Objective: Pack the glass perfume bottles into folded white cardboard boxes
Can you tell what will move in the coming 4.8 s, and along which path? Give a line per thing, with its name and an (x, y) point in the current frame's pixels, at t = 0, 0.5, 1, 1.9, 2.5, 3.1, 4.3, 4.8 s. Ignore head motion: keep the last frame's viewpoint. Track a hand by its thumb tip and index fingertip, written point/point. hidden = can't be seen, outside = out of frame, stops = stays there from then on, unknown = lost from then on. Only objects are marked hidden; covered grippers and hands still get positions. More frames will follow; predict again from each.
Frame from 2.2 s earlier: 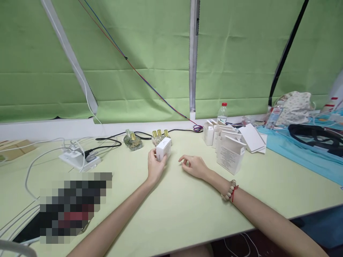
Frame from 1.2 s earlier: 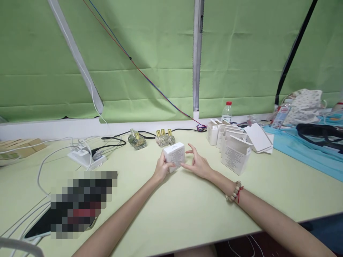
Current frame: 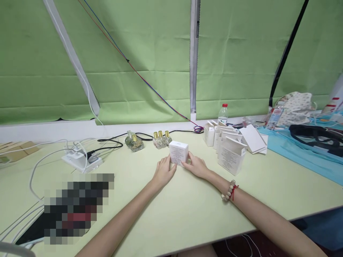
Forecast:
closed white perfume box: (179, 153) (199, 142) (200, 141) stops
right hand: (183, 161)/(185, 157) (199, 150)/(203, 143) unknown

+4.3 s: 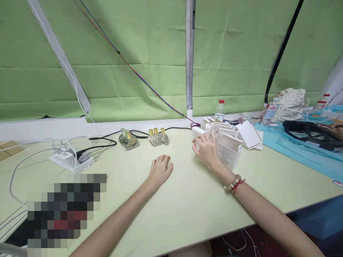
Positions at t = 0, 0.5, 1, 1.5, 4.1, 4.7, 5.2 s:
plain white cardboard insert: (249, 133) (249, 133) (249, 133) (249, 133) hidden (173, 160) (170, 164)
left hand: (171, 163)/(171, 159) (171, 163)/(171, 159) (171, 163)/(172, 159) (171, 164)/(172, 160) (174, 165)/(177, 160) (181, 172)/(177, 152) (180, 169)/(171, 151)
right hand: (195, 143)/(194, 143) (185, 156)/(183, 158) (235, 117)/(232, 115) (234, 129)/(240, 133) unknown

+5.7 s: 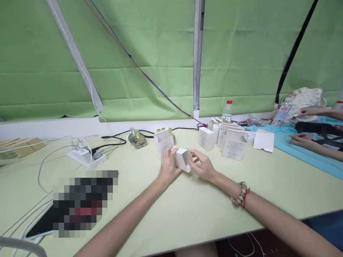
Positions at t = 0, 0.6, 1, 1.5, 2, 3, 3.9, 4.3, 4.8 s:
plain white cardboard insert: (183, 159) (184, 158) (184, 157) (184, 156) (190, 158) (190, 159) (195, 146) (201, 149) (201, 148)
left hand: (184, 164)/(178, 149) (184, 163)/(178, 149) (183, 163)/(176, 148) (186, 166)/(176, 145) (187, 169)/(183, 147) (185, 168)/(182, 150) (184, 167)/(189, 157) (184, 174)/(193, 164) (183, 165)/(187, 153)
right hand: (190, 162)/(185, 152) (191, 158)/(186, 157) (190, 157)/(186, 152) (186, 165)/(184, 150) (184, 171)/(187, 147) (184, 171)/(185, 149) (193, 149)/(193, 147) (195, 147)/(194, 149) (195, 147)/(197, 147)

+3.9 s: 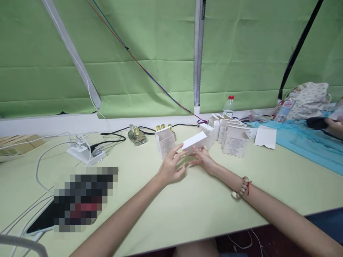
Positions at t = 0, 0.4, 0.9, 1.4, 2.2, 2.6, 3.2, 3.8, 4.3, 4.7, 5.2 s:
white printed cardboard box: (166, 143) (166, 143) (166, 143) (171, 143) (185, 149) (185, 148) (185, 150) (186, 151) (186, 151) (184, 155) (191, 162)
plain white cardboard insert: (195, 143) (201, 146) (201, 145) (200, 143) (205, 141) (208, 138) (203, 140) (201, 141) (200, 141) (186, 132) (190, 135)
left hand: (183, 164)/(188, 153) (184, 170)/(193, 161) (182, 162)/(187, 150) (170, 150)/(160, 138) (182, 158)/(181, 150) (183, 158)/(181, 150) (184, 159)/(183, 153) (185, 161)/(184, 156) (186, 161)/(185, 155) (180, 157)/(173, 142) (180, 159)/(177, 142)
right hand: (193, 146)/(193, 144) (195, 144)/(194, 146) (195, 144)/(197, 143) (199, 142)/(196, 141) (205, 143)/(205, 137) (208, 138)/(207, 133) (197, 146)/(208, 132) (193, 151)/(207, 132) (192, 151)/(202, 137) (191, 151)/(201, 133) (195, 148)/(205, 125)

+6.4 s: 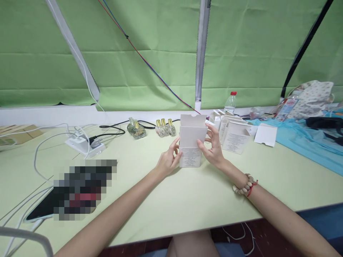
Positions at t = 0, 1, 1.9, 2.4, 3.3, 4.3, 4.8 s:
white printed cardboard box: (190, 156) (187, 152) (185, 147) (194, 138) (188, 147) (189, 140) (190, 138)
left hand: (180, 153)/(177, 137) (177, 152)/(179, 143) (177, 148)/(174, 137) (165, 141)/(159, 135) (185, 156)/(179, 137) (184, 155)/(180, 138) (165, 144)/(160, 133)
right hand: (198, 142)/(204, 126) (192, 150)/(193, 141) (187, 154)/(193, 134) (199, 139)/(193, 140) (191, 144)/(186, 149) (189, 148)/(187, 144) (192, 146)/(191, 141)

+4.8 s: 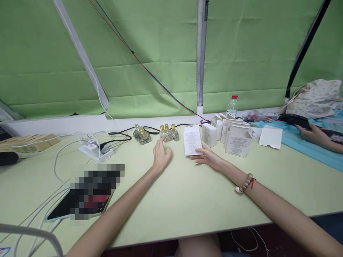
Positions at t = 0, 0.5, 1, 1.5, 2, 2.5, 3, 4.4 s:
gold-capped glass perfume bottle: (144, 137) (144, 136) (148, 136) (149, 137) (157, 137) stops
left hand: (169, 149)/(165, 138) (149, 142)/(135, 138) (151, 143)/(140, 136) (153, 143)/(153, 140) (160, 144)/(158, 134) (149, 141)/(143, 135) (147, 141)/(141, 136) (148, 141)/(147, 139)

